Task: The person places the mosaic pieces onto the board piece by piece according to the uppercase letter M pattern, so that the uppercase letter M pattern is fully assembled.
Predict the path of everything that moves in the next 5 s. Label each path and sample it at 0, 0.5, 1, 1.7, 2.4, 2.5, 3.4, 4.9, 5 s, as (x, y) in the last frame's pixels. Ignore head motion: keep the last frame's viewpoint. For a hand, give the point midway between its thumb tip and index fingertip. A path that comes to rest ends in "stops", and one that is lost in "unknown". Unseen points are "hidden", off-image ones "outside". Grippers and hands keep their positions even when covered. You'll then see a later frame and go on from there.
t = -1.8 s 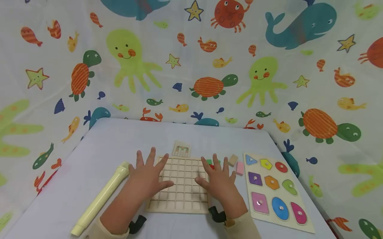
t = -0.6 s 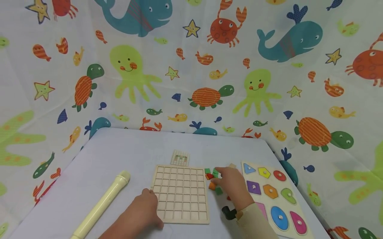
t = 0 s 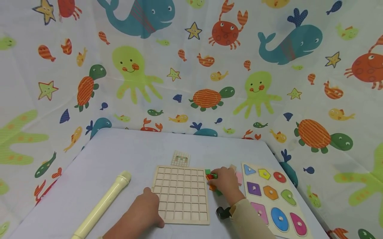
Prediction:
red quarter-circle mosaic piece: (210, 177) (209, 176) (200, 172) (179, 174) (168, 180) (167, 181) stops
right hand: (206, 179) (206, 179) (196, 175) (175, 176) (164, 182) (163, 183) stops

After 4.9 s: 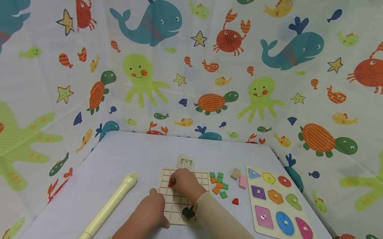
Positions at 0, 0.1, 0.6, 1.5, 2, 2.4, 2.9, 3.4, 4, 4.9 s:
left hand: (160, 220) (160, 221) (161, 220) (160, 219) (160, 220) (160, 209) stops
right hand: (167, 187) (167, 187) (167, 187) (183, 176) (205, 175) (213, 177) (217, 186) (219, 198) stops

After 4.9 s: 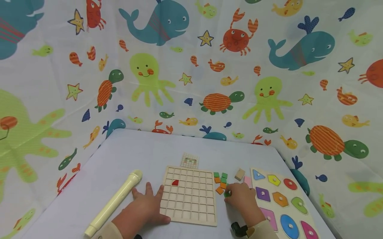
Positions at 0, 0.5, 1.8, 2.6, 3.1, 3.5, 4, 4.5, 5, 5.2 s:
green square mosaic piece: (227, 194) (221, 190) (186, 179) (183, 182) stops
right hand: (222, 200) (215, 194) (180, 183) (179, 185) (179, 185) (183, 182) (207, 175) (220, 185) (220, 194) (219, 192)

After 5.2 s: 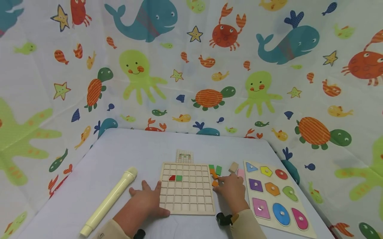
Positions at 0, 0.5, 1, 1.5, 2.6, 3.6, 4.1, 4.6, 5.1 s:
orange square mosaic piece: (215, 183) (215, 184) (214, 182) (203, 177) (187, 176) stops
right hand: (214, 186) (213, 186) (211, 184) (199, 180) (183, 179) (181, 181) (181, 180) (181, 181) (182, 176)

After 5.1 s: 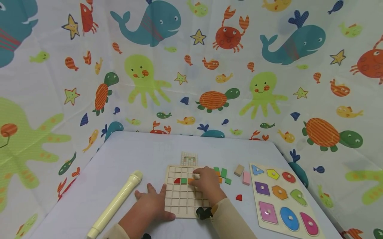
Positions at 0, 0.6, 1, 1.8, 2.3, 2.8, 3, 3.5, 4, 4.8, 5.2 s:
green square mosaic piece: (228, 181) hidden hidden (228, 180) (228, 180) (228, 181) (228, 180) (226, 176) (217, 177) (198, 180) (197, 181)
right hand: (188, 179) (206, 171) (223, 175) (225, 183) (225, 184) (226, 184) (225, 184) (225, 180) (213, 179) (194, 182) (193, 183)

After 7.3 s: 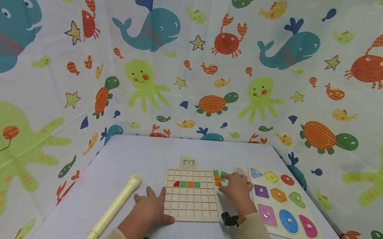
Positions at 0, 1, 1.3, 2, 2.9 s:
red quarter-circle mosaic piece: hidden (239, 200) (238, 199) (231, 195) (218, 188)
right hand: (218, 184) (238, 205) (238, 205) (230, 201) (216, 194)

